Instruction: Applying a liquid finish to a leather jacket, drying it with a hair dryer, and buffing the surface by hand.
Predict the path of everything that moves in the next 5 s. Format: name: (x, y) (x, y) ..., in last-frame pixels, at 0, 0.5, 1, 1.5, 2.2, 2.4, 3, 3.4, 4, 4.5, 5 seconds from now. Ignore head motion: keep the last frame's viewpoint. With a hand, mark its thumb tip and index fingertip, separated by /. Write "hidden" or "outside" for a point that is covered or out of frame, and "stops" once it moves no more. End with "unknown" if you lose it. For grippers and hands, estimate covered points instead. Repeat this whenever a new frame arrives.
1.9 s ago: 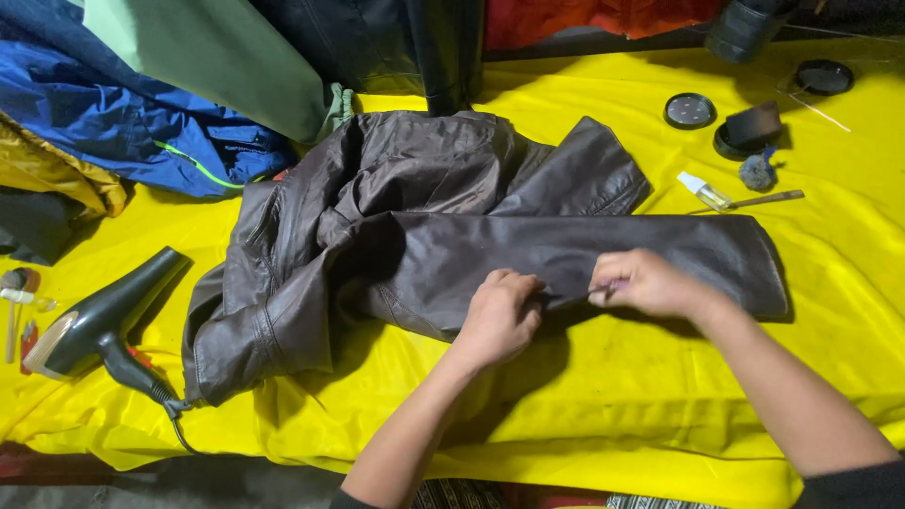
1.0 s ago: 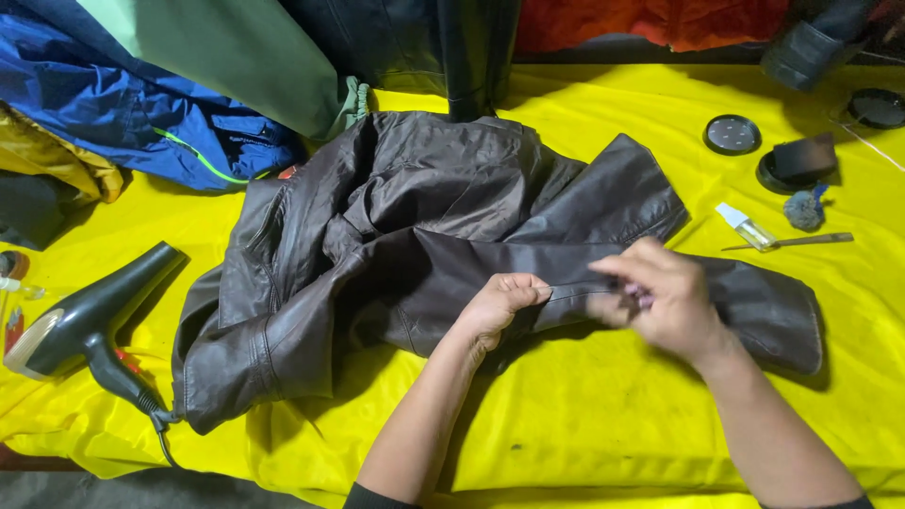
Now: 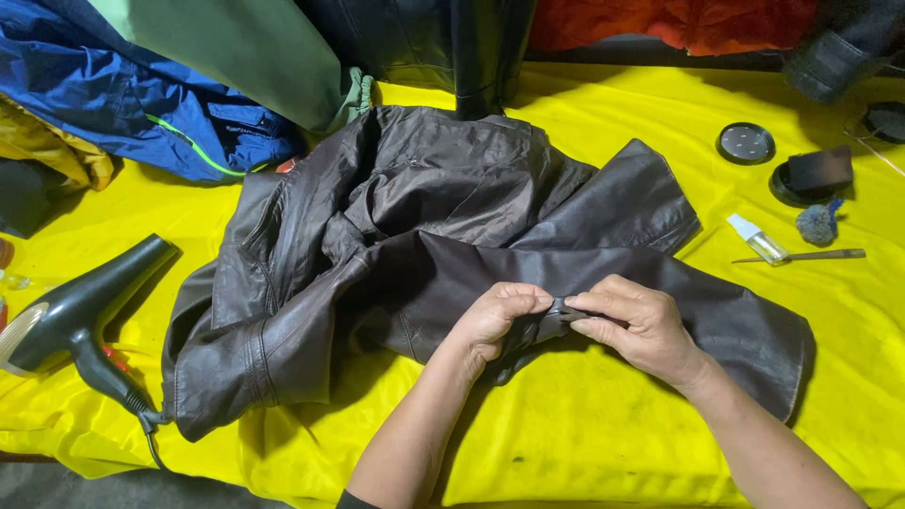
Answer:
pink-handled thread snips: (583, 315) (606, 302) (589, 309) (587, 319) (586, 316) (595, 307) (591, 301) (602, 294) (570, 313) (587, 294) (578, 309)
left hand: (549, 301)/(556, 306) (548, 302)/(555, 308) (549, 307)/(558, 310) (541, 304)/(553, 299) (543, 306)/(549, 286) (542, 307)/(548, 286) (550, 312)/(556, 289) (536, 306)/(542, 310) (525, 297)/(538, 296) stops
right hand: (573, 324)/(565, 302) (581, 317)/(578, 292) (562, 320)/(562, 302) (566, 332)/(556, 300) (571, 322)/(563, 311) (574, 326)/(575, 302) (568, 323)/(567, 305) (571, 302)/(573, 294) (560, 318)/(553, 300) (576, 297)/(569, 286) (544, 320)/(548, 283)

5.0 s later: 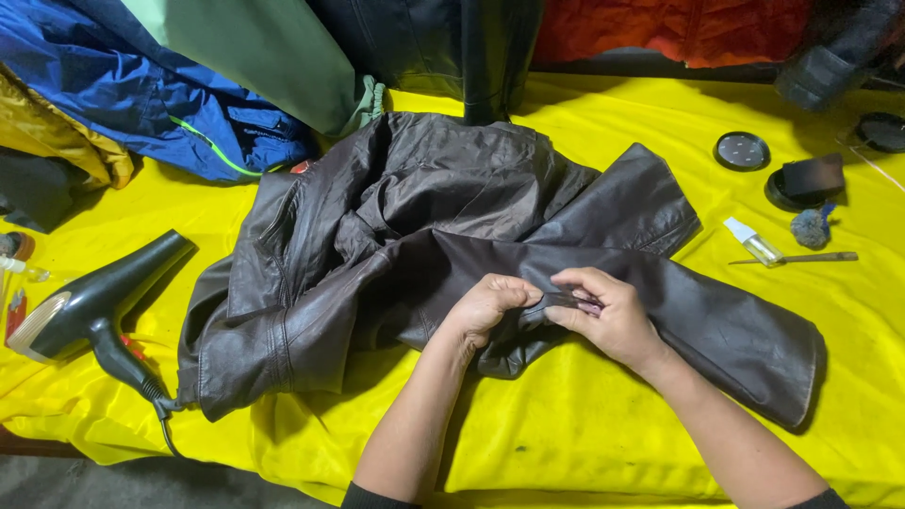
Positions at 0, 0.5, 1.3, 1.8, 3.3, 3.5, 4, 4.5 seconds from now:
pink-handled thread snips: (580, 303) (567, 306) (592, 293) (661, 299) (651, 306) stops
left hand: (531, 295)/(541, 295) (536, 297)/(542, 294) (536, 303)/(549, 300) (535, 302)/(546, 304) (596, 298)/(603, 296) stops
right hand: (548, 313)/(552, 277) (557, 319)/(549, 296) (560, 296)/(564, 291) (627, 319)/(634, 299) (634, 323)/(622, 299) (632, 321)/(621, 301) (620, 322)/(624, 286) (617, 324)/(621, 298)

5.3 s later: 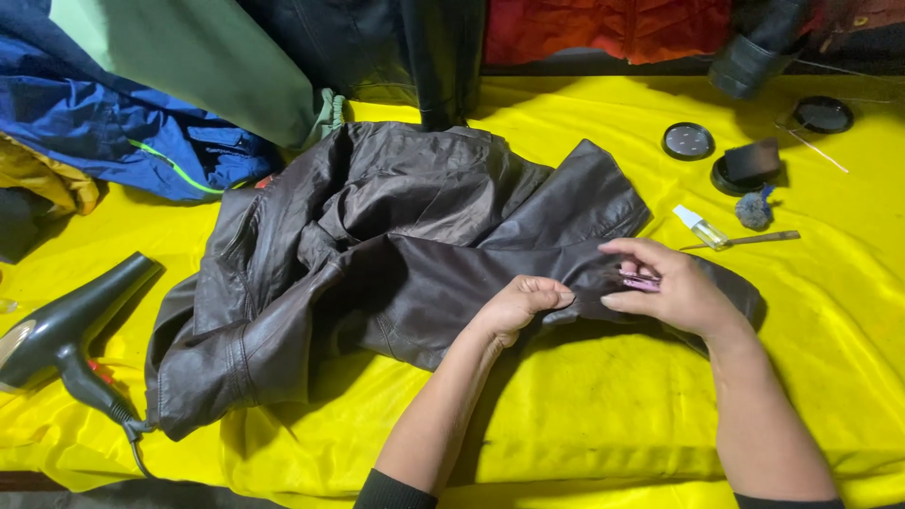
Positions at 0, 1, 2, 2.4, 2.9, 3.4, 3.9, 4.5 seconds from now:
pink-handled thread snips: (636, 280) (621, 284) (634, 296) (652, 292) (644, 297) (675, 294) (689, 259) (626, 300)
left hand: (561, 296)/(570, 296) (551, 296)/(568, 285) (583, 339)/(596, 312) (563, 341)/(573, 337) (578, 323)/(567, 329) (578, 333)/(579, 296) (588, 293)/(595, 297) (583, 295)/(595, 290)
right hand: (603, 310)/(600, 255) (597, 292)/(586, 279) (615, 321)/(606, 298) (637, 302)/(624, 296) (625, 318)/(616, 303) (656, 310)/(654, 304) (668, 255)/(662, 235) (618, 313)/(603, 282)

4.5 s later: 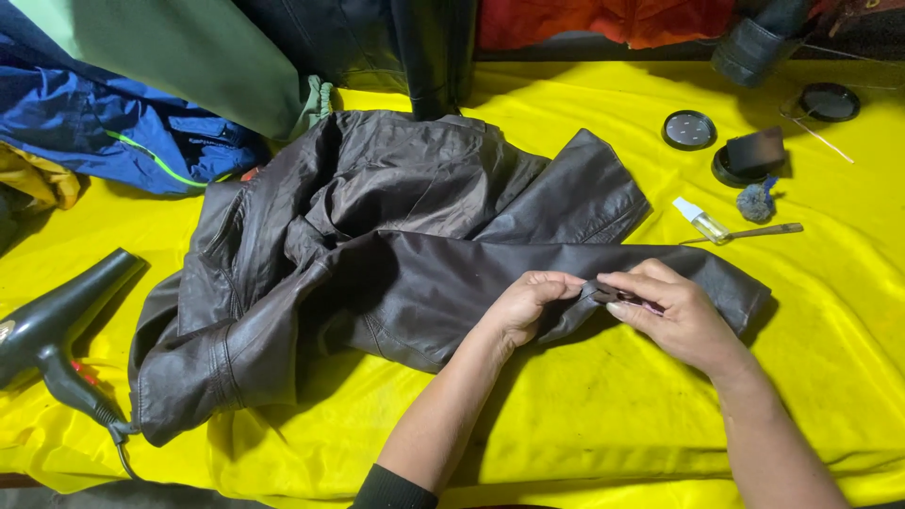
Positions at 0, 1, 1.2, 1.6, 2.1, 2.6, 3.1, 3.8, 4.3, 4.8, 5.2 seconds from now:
pink-handled thread snips: (622, 297) (632, 294) (633, 289) (661, 284) (641, 301) (617, 293) (644, 300) (646, 329) (558, 305) (682, 214) (688, 206)
left hand: (578, 290)/(591, 285) (574, 303)/(589, 287) (574, 305)/(587, 289) (612, 316)/(618, 305) (580, 286)/(589, 285) (570, 295)/(592, 283) (575, 305)/(596, 291) (488, 342)/(483, 281) (458, 358)/(421, 278) (455, 359)/(421, 280) (453, 366)/(417, 278)
right hand: (613, 310)/(599, 278) (597, 295)/(603, 283) (602, 294)/(604, 273) (637, 271)/(630, 263) (617, 313)/(609, 287) (615, 299)/(609, 282) (600, 316)/(609, 274) (608, 301)/(598, 303) (533, 285)/(518, 276) (666, 222)/(673, 230) (694, 213)/(693, 204)

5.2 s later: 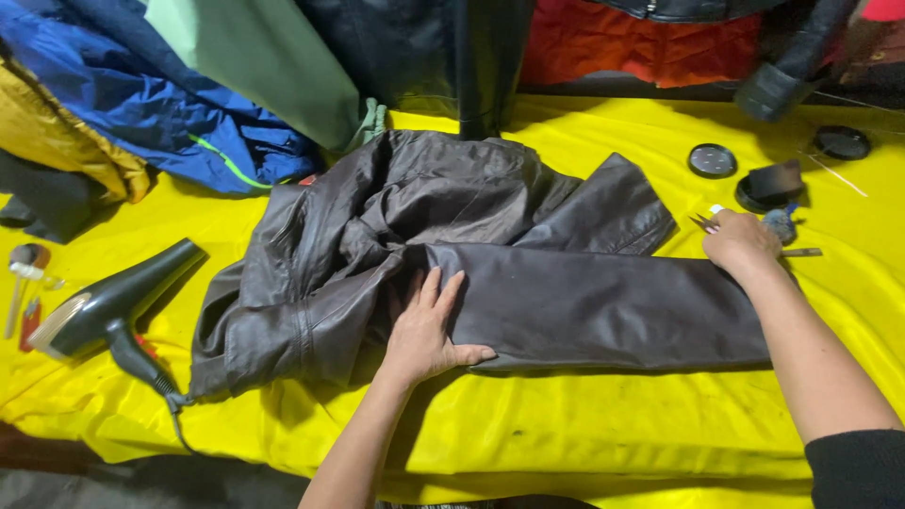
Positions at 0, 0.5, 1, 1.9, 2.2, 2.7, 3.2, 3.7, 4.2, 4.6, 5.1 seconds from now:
dark brown leather jacket: (437, 271) (442, 267) (441, 286) (431, 319) (420, 317) (423, 317) (427, 314) (410, 312) stops
pink-handled thread snips: (708, 226) (724, 241) stops
left hand: (489, 354)/(459, 274) (381, 305)/(342, 257) (333, 377)/(353, 348) (346, 507)/(362, 431) (344, 498)/(371, 471) outside/(369, 463) (328, 504)/(352, 417) (344, 400)/(307, 333) (250, 401)/(231, 357) (380, 446)/(368, 387) (427, 467)/(431, 463)
right hand: (714, 233)/(713, 226) (572, 290)/(568, 257) (604, 293)/(599, 241) (596, 320)/(576, 308) (550, 269)/(528, 243) (607, 335)/(599, 311) (569, 295)/(542, 256) (496, 188)/(468, 153) (511, 330)/(485, 271) (540, 358)/(496, 295) (554, 313)/(533, 305)

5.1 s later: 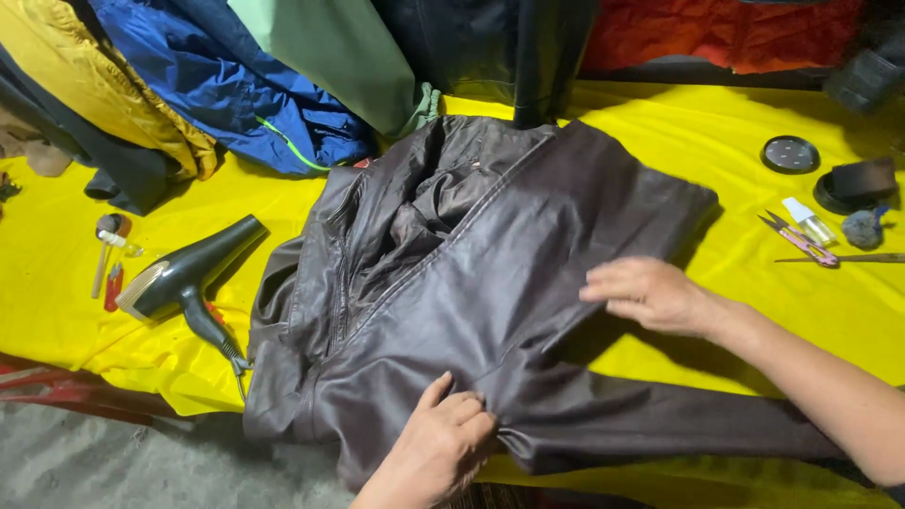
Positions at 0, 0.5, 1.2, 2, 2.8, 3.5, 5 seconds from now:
blue-gray cloth dauber: (863, 229) (863, 229) (863, 229) (863, 229) (562, 317) (553, 315) (581, 324)
left hand: (475, 444)/(480, 441) (529, 413)/(503, 324) (531, 424)/(503, 322) (523, 398)/(484, 303) (541, 391)/(487, 305) (536, 399)/(484, 305) (537, 400)/(482, 302)
right hand: (606, 305)/(584, 295) (563, 319)/(543, 278) (670, 244)/(678, 216) (842, 180)/(844, 176) (583, 328)/(559, 322) (559, 338)/(551, 316) (593, 338)/(577, 331)

